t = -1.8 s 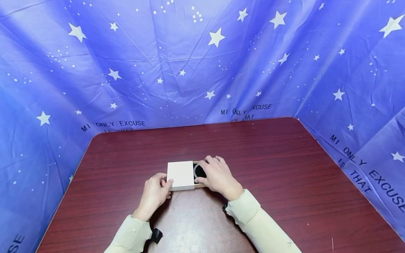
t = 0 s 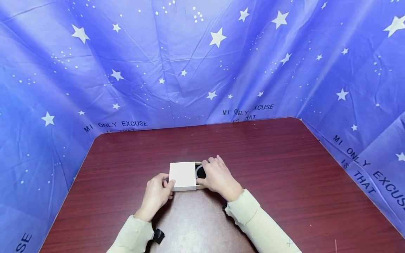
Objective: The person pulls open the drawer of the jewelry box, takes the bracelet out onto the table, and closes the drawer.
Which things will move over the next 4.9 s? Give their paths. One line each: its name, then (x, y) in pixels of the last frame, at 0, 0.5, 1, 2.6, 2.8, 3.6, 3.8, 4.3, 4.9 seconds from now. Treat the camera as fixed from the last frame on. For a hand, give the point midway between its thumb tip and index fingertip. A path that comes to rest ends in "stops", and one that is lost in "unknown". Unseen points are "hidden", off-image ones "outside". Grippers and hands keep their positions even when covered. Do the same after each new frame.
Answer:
pale translucent bangle bracelet: (204, 173) (204, 172) (204, 172) (211, 166) (212, 164) (217, 162) (218, 161) (221, 161) (225, 161)
right hand: (206, 174) (206, 175) (206, 173) (213, 167) (214, 166) (219, 163) (219, 163) (223, 162) (228, 163)

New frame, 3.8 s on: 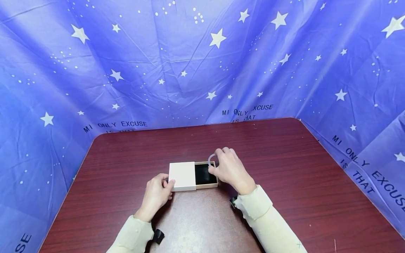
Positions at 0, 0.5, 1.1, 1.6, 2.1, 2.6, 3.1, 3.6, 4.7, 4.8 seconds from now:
pale translucent bangle bracelet: (218, 162) (220, 161) (225, 161) (228, 162) (231, 161) (232, 162) (232, 164) (232, 165) (231, 169) (231, 169)
right hand: (219, 163) (223, 162) (227, 163) (231, 164) (233, 162) (234, 164) (234, 166) (235, 168) (233, 171) (233, 171)

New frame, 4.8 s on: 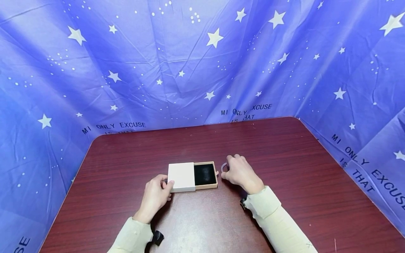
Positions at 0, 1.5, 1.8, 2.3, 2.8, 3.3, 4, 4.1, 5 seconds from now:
right hand: (232, 172) (232, 172) (232, 172) (231, 171) (228, 163) (226, 162) (224, 165) (224, 165) (223, 174)

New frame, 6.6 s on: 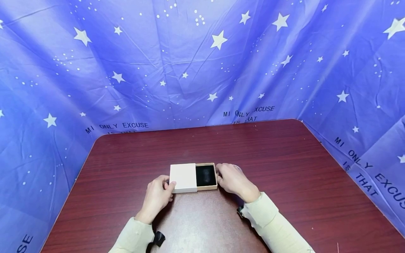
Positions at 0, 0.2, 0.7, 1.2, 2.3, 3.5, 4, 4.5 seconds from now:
right hand: (223, 177) (222, 177) (221, 177) (220, 177) (218, 177) (216, 178) stops

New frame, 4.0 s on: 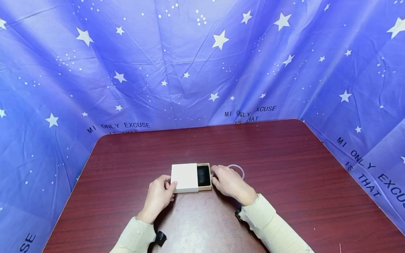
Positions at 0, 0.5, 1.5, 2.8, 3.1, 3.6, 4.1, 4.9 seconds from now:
right hand: (217, 178) (215, 178) (213, 179) (210, 180) (210, 180) (208, 180) stops

